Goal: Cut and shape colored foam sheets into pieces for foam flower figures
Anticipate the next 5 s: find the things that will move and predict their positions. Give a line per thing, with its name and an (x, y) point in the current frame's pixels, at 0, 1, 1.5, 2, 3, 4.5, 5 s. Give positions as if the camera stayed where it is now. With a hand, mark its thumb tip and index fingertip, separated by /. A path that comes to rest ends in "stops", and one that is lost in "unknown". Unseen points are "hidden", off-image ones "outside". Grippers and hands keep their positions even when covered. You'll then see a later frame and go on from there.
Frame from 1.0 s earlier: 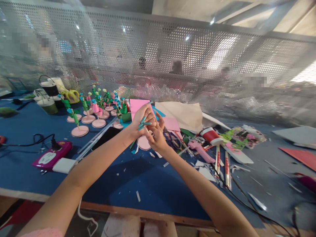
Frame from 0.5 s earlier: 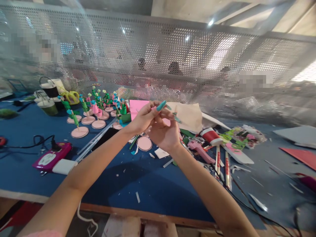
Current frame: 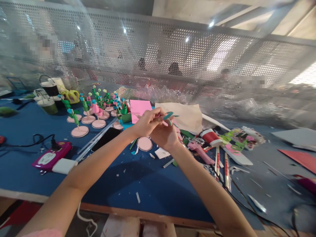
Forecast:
rolled pink foam piece: hidden (158, 111) (156, 110) (156, 111) (157, 110) (161, 113) (154, 118)
small teal foam strips: (167, 117) (167, 120) (164, 120) (160, 119) (160, 118) (165, 118) (167, 117)
left hand: (170, 117)/(166, 121) (166, 119)/(166, 108) (159, 116)/(159, 107) (160, 119)/(158, 109) (159, 124)/(159, 103) (165, 120)/(162, 119) (157, 126)/(157, 114)
right hand: (164, 115)/(158, 118) (177, 107)/(162, 114) (163, 111)/(162, 111) (161, 112)/(161, 114) (162, 114)/(162, 116) (166, 111)/(164, 114) (162, 114)/(160, 116)

